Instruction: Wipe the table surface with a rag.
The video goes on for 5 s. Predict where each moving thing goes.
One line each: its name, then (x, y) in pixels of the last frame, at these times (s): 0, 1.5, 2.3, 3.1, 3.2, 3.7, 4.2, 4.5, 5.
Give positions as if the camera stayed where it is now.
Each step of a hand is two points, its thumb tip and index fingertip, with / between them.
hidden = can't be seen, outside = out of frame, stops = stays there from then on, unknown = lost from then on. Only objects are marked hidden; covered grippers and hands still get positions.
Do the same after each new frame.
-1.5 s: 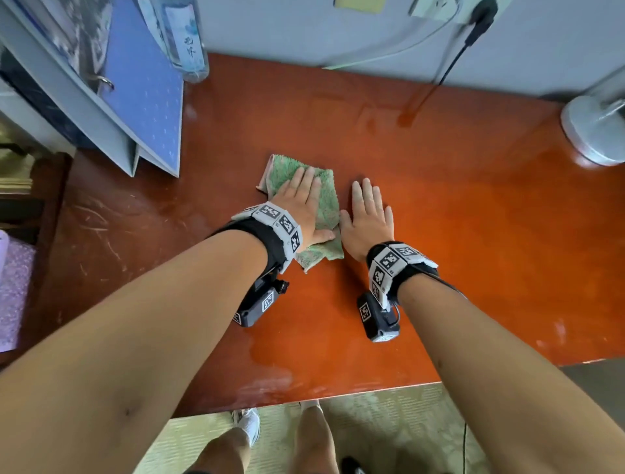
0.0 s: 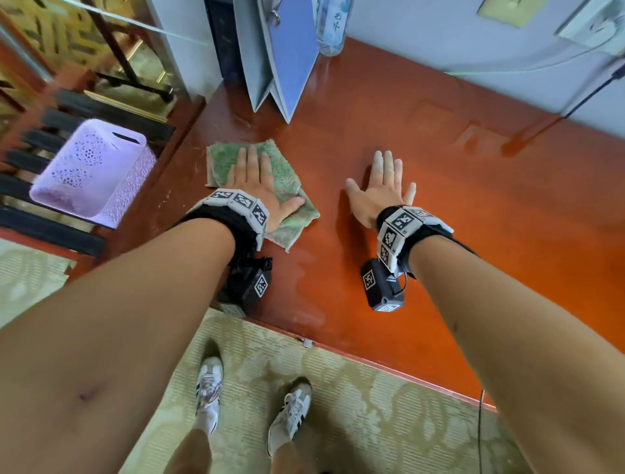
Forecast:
green rag: (264, 191) (228, 147) (232, 136) (193, 205) (192, 212) (178, 249) (211, 253) (269, 259) (289, 282)
left hand: (303, 197)/(264, 152) (246, 150)/(227, 100) (251, 146)/(246, 97) (217, 210)/(192, 156) (215, 216)/(186, 163) (200, 245)/(142, 205) (253, 252)/(197, 209) (303, 282)/(284, 219) (298, 292)/(294, 205)
right hand: (352, 180)/(380, 154) (276, 157)/(307, 137) (277, 152)/(308, 132) (255, 181)/(285, 156) (260, 199)/(287, 169) (267, 241)/(289, 205) (283, 253)/(297, 216) (316, 261)/(323, 226) (313, 265)/(326, 228)

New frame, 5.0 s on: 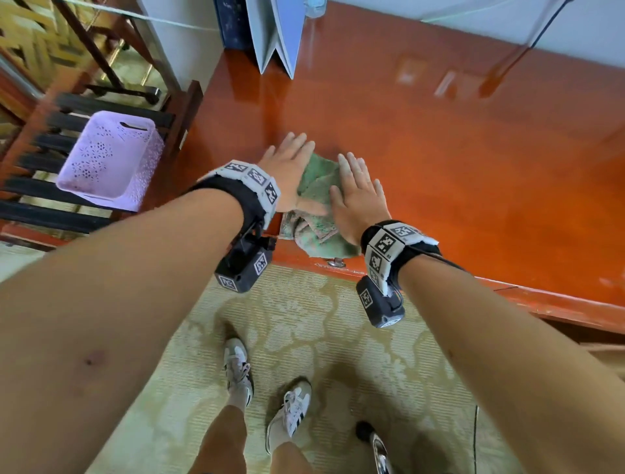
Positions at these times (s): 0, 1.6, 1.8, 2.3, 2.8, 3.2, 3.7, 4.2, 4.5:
green rag: (316, 206) (333, 195) (397, 216) (336, 202) (407, 218) (506, 255) (623, 296) (570, 268) (498, 242)
left hand: (327, 210)/(311, 139) (257, 205)/(247, 149) (284, 211)/(246, 151) (280, 207)/(246, 148) (373, 216)/(360, 154) (503, 242)/(487, 188) (537, 253)/(523, 193) (537, 253)/(525, 188) (535, 255)/(536, 192)
right hand: (336, 185)/(341, 155) (296, 186)/(312, 159) (363, 206)/(390, 187) (296, 195)/(317, 170) (386, 203)/(410, 182) (519, 235)/(546, 223) outside (624, 248)/outside (543, 228)/(559, 208)

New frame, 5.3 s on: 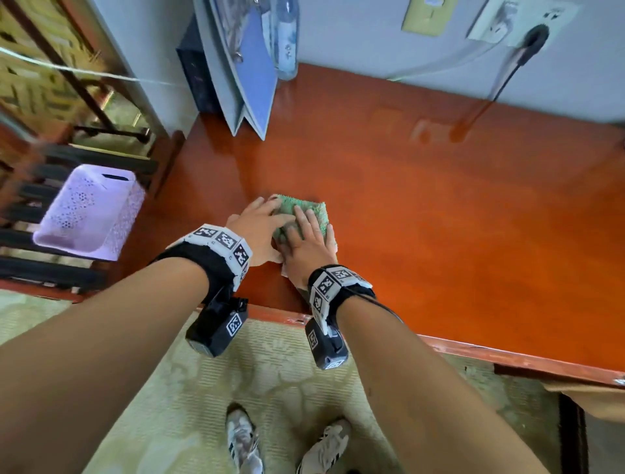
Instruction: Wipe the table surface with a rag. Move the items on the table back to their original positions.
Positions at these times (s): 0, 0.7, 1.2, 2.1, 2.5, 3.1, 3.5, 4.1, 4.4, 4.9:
green rag: (300, 227) (237, 232) (167, 176) (117, 210) (117, 210) hidden hidden hidden hidden hidden
standing desk calendar: (240, 59) (240, 59) (240, 59) (240, 59) (240, 59) (240, 59) (247, 13) (320, 35) (428, 61) (622, 68)
left hand: (286, 255)/(294, 210) (144, 212)/(147, 214) (108, 154)/(95, 142) (15, 142)/(19, 155) (52, 9)/(62, 27) outside outside outside outside outside
right hand: (285, 248)/(284, 219) (185, 216)/(197, 207) (95, 122)/(91, 127) (68, 136)/(91, 133) (77, 20)/(64, 13) outside outside outside/(448, 1) outside outside

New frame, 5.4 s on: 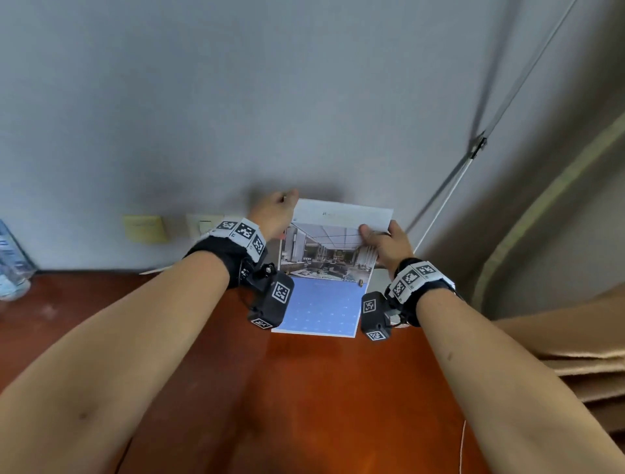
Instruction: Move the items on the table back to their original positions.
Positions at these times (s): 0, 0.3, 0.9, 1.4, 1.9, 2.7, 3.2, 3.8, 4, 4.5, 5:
standing desk calendar: (328, 270) (335, 266) (330, 257) (329, 256) (328, 251) (345, 257) stops
clear water bottle: (9, 281) (9, 281) (9, 281) (9, 281) (9, 281) (9, 281) outside (71, 271) (144, 268) (263, 270) (281, 276)
clear water bottle: outside outside outside outside outside outside outside outside (62, 275) (226, 268) (254, 272)
left hand: (296, 190)/(298, 208) (317, 204)/(312, 218) (314, 195)/(311, 211) (315, 194)/(308, 205) (295, 206)/(264, 212) outside outside outside (55, 251)/(55, 240) (224, 246)/(230, 236) (258, 257)/(265, 236)
right hand: (356, 228)/(368, 223) (365, 233)/(371, 224) (362, 220)/(368, 223) (361, 227)/(365, 226) (345, 239)/(357, 243) (6, 259)/(23, 247) outside (22, 240)/(41, 225) (105, 238)/(123, 227) (250, 245)/(260, 235) (277, 248)/(284, 243)

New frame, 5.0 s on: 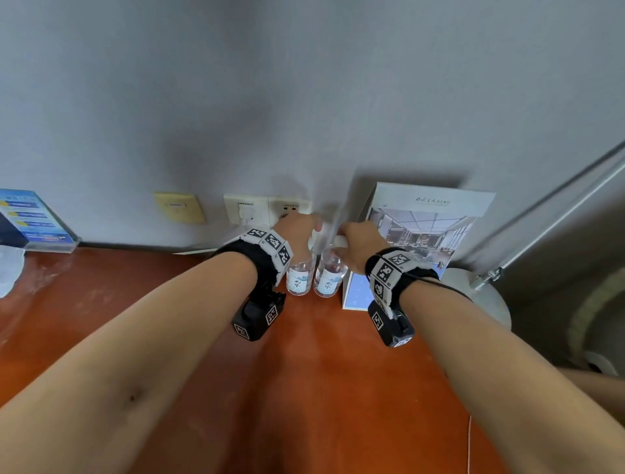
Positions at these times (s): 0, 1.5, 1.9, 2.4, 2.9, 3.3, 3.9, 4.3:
blue sign in acrylic stand: (35, 221) (35, 221) (35, 221) (35, 221) (35, 221) (29, 218) (38, 225) (51, 226)
dark blue tissue box: (8, 237) (8, 237) (8, 237) (8, 237) outside outside stops
left hand: (307, 257)/(317, 229) (312, 248)/(320, 224) (223, 251)/(234, 235) outside outside outside outside outside
right hand: (332, 246)/(340, 238) (327, 240)/(334, 218) (252, 241)/(257, 225) outside outside (7, 221)/(18, 199) (30, 201)/(34, 196) (52, 196)/(53, 196)

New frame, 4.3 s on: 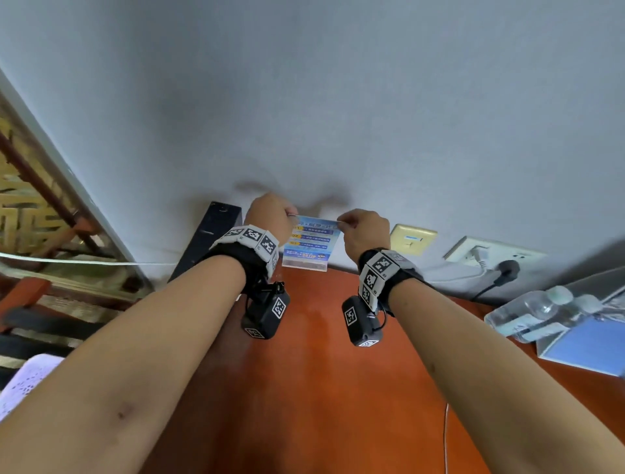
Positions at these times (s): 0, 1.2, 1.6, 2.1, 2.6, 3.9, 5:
blue sign in acrylic stand: (311, 243) (499, 314) (498, 311) stops
dark blue tissue box: (207, 239) (207, 239) (207, 239) (207, 239) (207, 239) (256, 247) (413, 314)
left hand: (294, 217)/(296, 222) (495, 286)/(492, 290) (491, 281)/(489, 284) (484, 287)/(479, 280) (368, 269)/(357, 256) (255, 270)/(229, 240) (400, 323)/(427, 292)
right hand: (342, 221)/(337, 220) (538, 295)/(529, 294) (532, 292)/(522, 292) (540, 293)/(533, 274) (452, 283)/(444, 256) (305, 263)/(301, 229) (454, 350)/(460, 304)

